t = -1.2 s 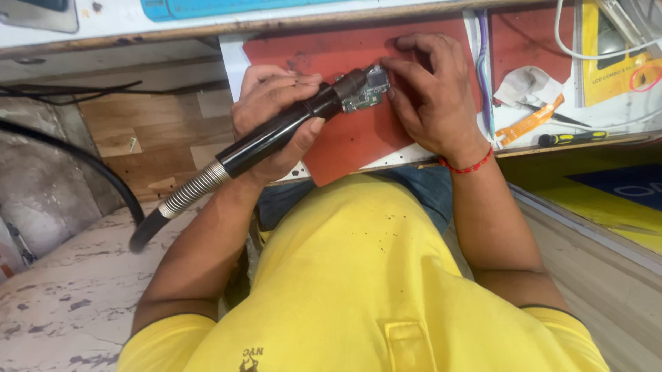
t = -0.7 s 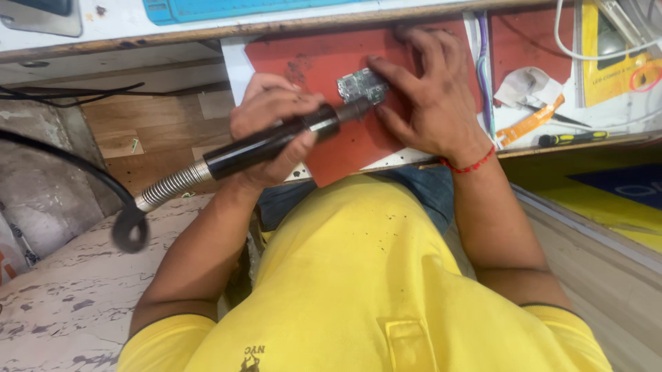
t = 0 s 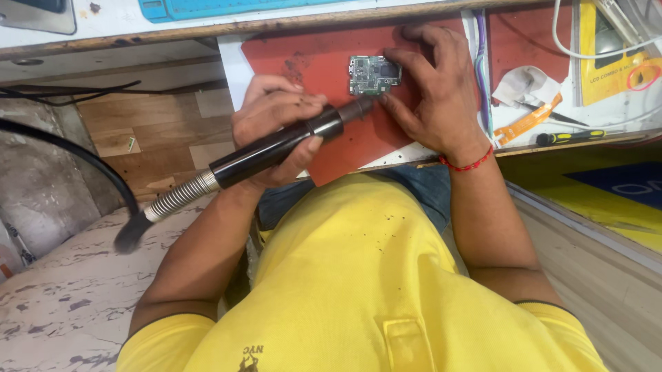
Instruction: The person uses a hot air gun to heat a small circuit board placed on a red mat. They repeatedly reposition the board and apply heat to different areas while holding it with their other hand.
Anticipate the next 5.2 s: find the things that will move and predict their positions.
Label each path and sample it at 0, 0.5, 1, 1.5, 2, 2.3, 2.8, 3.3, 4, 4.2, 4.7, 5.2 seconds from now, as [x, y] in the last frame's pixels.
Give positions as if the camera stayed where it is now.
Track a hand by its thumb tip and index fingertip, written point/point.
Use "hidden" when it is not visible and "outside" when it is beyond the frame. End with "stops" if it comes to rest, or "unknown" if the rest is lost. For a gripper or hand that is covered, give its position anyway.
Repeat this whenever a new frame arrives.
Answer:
black hot air gun: [277, 146] [279, 139] [278, 139] [281, 139] [288, 146] [281, 139] [275, 139] [270, 128] [268, 130] [285, 139] [295, 144] [158, 78]
small green circuit board: [373, 74] [372, 85] [370, 87] [367, 92] [366, 90] [370, 91] [385, 65] [382, 71] [381, 72] [379, 72] [361, 80] [355, 81]
left hand: [319, 142]/[317, 113] [321, 128]/[317, 103] [321, 126]/[315, 99] [321, 130]/[320, 105] [334, 144]/[331, 116] [327, 131]/[325, 106] [315, 126]/[311, 98] [312, 118]/[304, 88] [309, 115]/[301, 89] [328, 138]/[324, 107] [339, 134]/[324, 94] [101, 125]/[110, 101]
right hand: [387, 99]/[395, 58] [385, 105]/[389, 68] [382, 109]/[384, 71] [383, 110]/[383, 74] [396, 104]/[391, 73] [395, 99]/[396, 73] [414, 85]/[416, 58] [411, 87]/[410, 61] [411, 87]/[408, 62] [409, 88]/[406, 62] [357, 136]/[363, 75] [416, 90]/[449, 50]

